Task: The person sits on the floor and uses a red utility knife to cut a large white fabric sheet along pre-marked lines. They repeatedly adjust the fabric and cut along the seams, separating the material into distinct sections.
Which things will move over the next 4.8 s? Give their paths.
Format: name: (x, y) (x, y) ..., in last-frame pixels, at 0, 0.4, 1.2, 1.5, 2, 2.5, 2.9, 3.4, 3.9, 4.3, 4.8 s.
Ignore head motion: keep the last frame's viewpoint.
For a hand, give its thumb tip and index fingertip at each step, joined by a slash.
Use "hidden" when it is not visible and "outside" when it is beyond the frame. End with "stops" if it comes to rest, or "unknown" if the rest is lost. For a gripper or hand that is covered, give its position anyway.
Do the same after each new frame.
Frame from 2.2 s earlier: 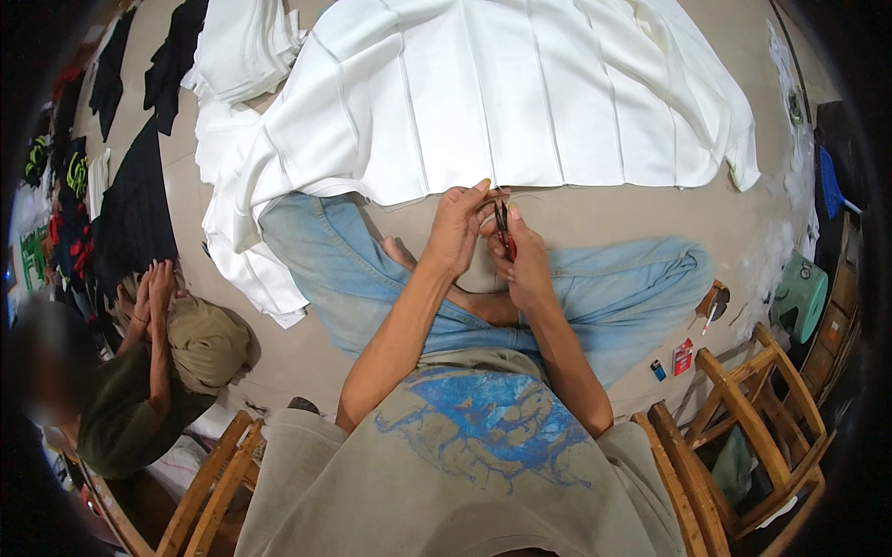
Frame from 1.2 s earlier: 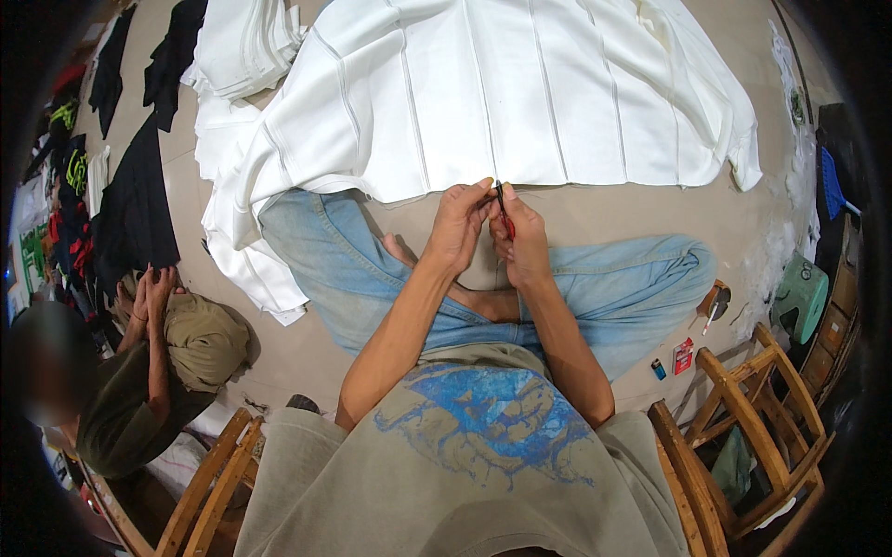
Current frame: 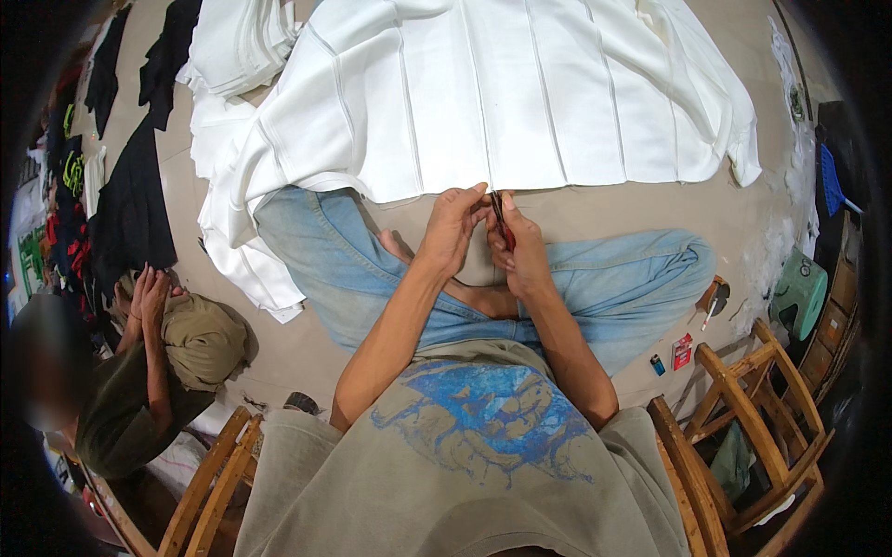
red-handled thread snips: (502, 224) (502, 223) (501, 223) (502, 223) (501, 220) (512, 229) (522, 212) (509, 204) (572, 148) (576, 83) (496, 85)
large white fabric sheet with seams: (479, 96) (481, 95) (481, 96) (480, 96) (482, 97) (478, 95) (481, 85) (481, 85) (481, 85) (480, 67) (470, 68)
left hand: (482, 184)/(494, 200) (481, 183)/(489, 201) (479, 183)/(490, 198) (481, 183)/(490, 200) (482, 183)/(491, 202) (480, 179)/(494, 193) (496, 202)/(497, 205) (499, 206)/(502, 214) (503, 254)/(510, 244) (456, 98)/(438, 58) (478, 109)/(458, 52)
right hand: (511, 197)/(492, 226) (512, 196)/(491, 224) (509, 195)/(491, 223) (511, 197)/(490, 225) (511, 194)/(492, 222) (525, 215)/(503, 232) (526, 200)/(523, 232) (505, 193)/(519, 224) (557, 140)/(570, 175) (561, 68)/(566, 88) (493, 65)/(476, 90)

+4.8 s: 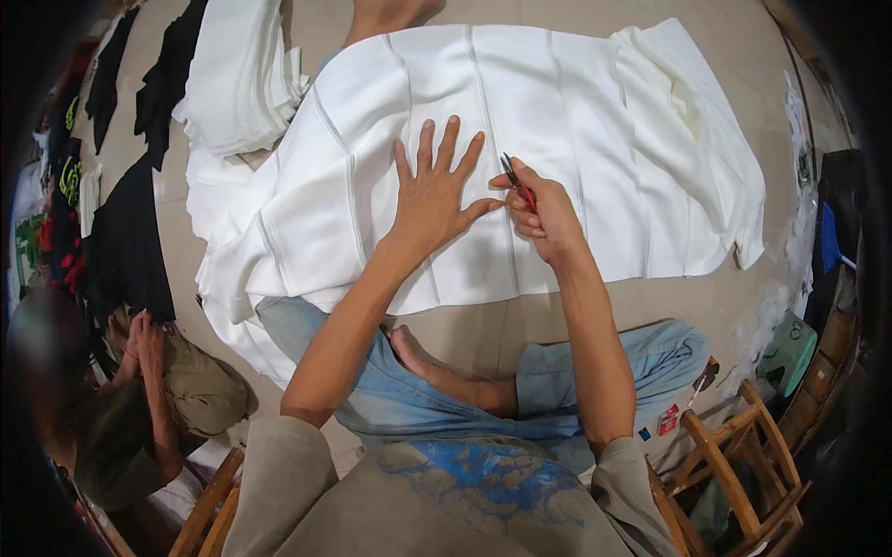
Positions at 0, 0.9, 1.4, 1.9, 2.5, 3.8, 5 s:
red-handled thread snips: (519, 184) (559, 170) (543, 186) (512, 191) (510, 189) (506, 181) (523, 168)
left hand: (496, 204)/(480, 137) (501, 213)/(489, 144) (501, 220)/(501, 141) unknown
right hand: (518, 160)/(496, 186) (544, 151)/(546, 157) (544, 156)/(519, 183) (514, 168)/(497, 200) (512, 165)/(495, 198) (505, 165)/(494, 192) (512, 169)/(523, 168)

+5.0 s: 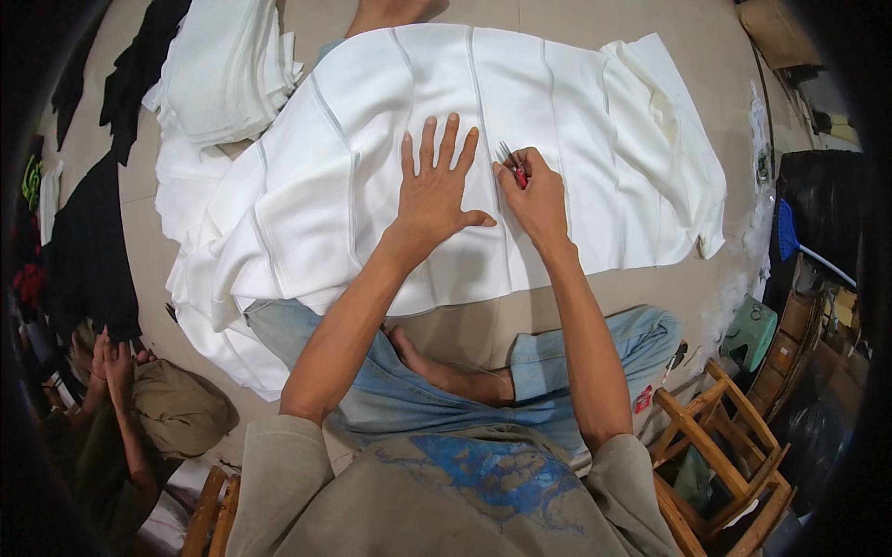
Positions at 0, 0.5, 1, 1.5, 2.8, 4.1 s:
red-handled thread snips: (514, 167) (501, 165) (518, 166) (519, 165) (548, 170) (548, 173)
left hand: (490, 224)/(473, 132) (489, 224)/(473, 131) (491, 222)/(468, 130) (490, 221)/(468, 130) (482, 154)/(476, 157) (528, 237)/(532, 229)
right hand: (505, 167)/(513, 167) (494, 169)/(509, 165) (503, 164)/(509, 163) (496, 161)/(506, 166) (530, 157)/(525, 170) (523, 172)/(522, 190)

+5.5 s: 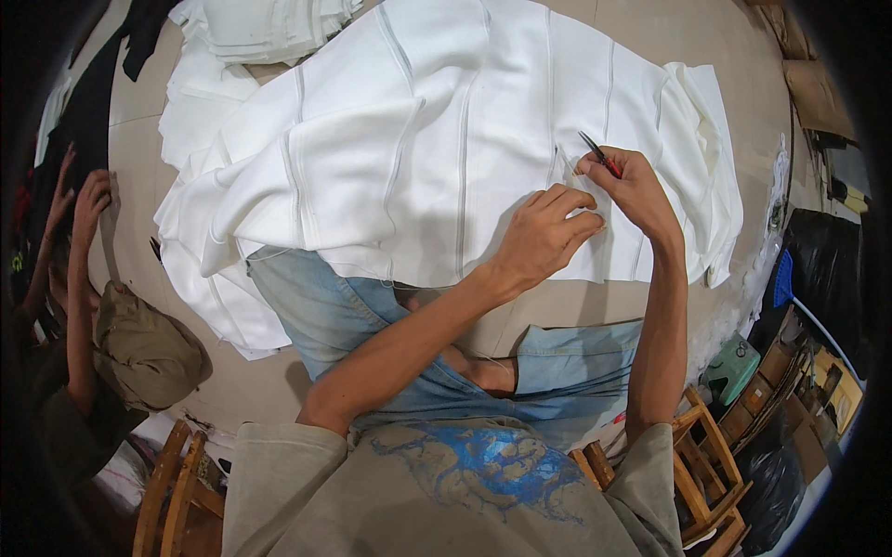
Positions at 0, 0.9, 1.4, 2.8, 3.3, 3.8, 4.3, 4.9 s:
red-handled thread snips: (602, 157) (606, 157) (611, 157) (620, 233) (646, 239) (617, 258) (629, 265) (634, 247)
large white fabric sheet with seams: (555, 150) (559, 151) (565, 153) (546, 140) (560, 163) (567, 164) stops
left hand: (591, 231)/(599, 224) (590, 236)/(597, 229) (584, 235)/(583, 234) (536, 139)/(550, 110) (551, 199)/(565, 181) (580, 215)/(591, 194) (540, 174)/(548, 183) (559, 244)/(555, 239)
right hand: (586, 165)/(585, 174) (584, 159)/(591, 178) (596, 151)/(590, 171) (602, 222)/(587, 198) (624, 234)/(607, 229) (594, 255)/(581, 213) (614, 248)/(606, 236) (572, 176)/(558, 182)

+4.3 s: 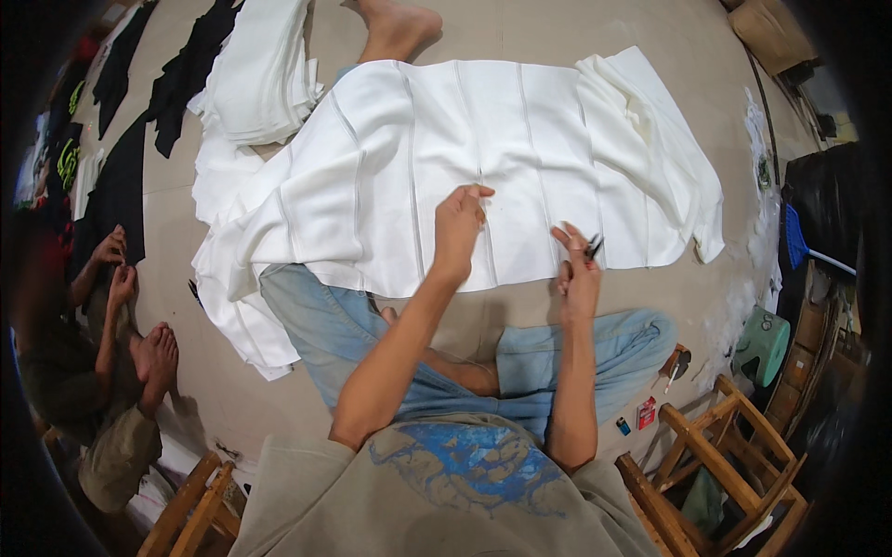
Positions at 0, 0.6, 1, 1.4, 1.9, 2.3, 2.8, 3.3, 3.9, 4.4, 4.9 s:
large white fabric sheet with seams: (481, 171) (481, 171) (481, 171) (477, 166) (481, 180) (481, 180) (481, 180) (481, 180) (469, 173) (486, 192) (486, 192)
left hand: (476, 189)/(490, 196) (506, 243)/(509, 243) (473, 240)/(494, 233) (479, 123)/(477, 95) (485, 170)/(495, 147) (480, 211)/(491, 211) (472, 240)/(476, 226) (460, 207)/(467, 179) (473, 121)/(461, 87) (486, 230)/(504, 234) (483, 254)/(495, 268)
right hand: (567, 238)/(563, 232) (496, 182)/(494, 192) (503, 174)/(485, 171) (505, 221)/(488, 214) (524, 289)/(510, 271) (506, 248)/(495, 237) (490, 192)/(476, 202) (511, 201)/(493, 199) (526, 353)/(515, 344) (513, 333)/(505, 327) (627, 229)/(632, 223)

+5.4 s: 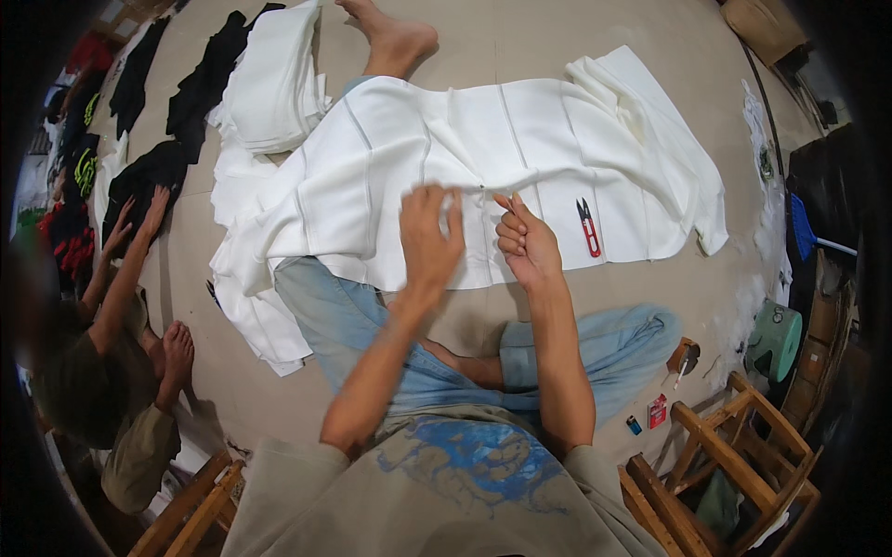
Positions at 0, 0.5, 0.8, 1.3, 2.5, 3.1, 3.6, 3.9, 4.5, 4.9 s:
large white fabric sheet with seams: (482, 187) (485, 195) (499, 176) (492, 179) (491, 173) (491, 173) (496, 184) (501, 202) (492, 201) (486, 186)
left hand: (457, 204)/(456, 194) (451, 104)/(442, 89) (460, 86)/(456, 81) (456, 67)/(453, 57) (528, 274)/(519, 269) (506, 209)/(497, 175) (475, 71)/(462, 77) (469, 60)/(457, 65) (470, 55)/(455, 60) (470, 46)/(453, 49)
right hand: (515, 196)/(497, 199) (514, 212)/(504, 218) (557, 184)/(542, 193) (591, 336)/(584, 352) (683, 326)/(682, 318) (521, 192)/(513, 201) (571, 160)/(551, 176) (556, 216)/(545, 239) (582, 421)/(575, 438) (587, 466)/(589, 474)

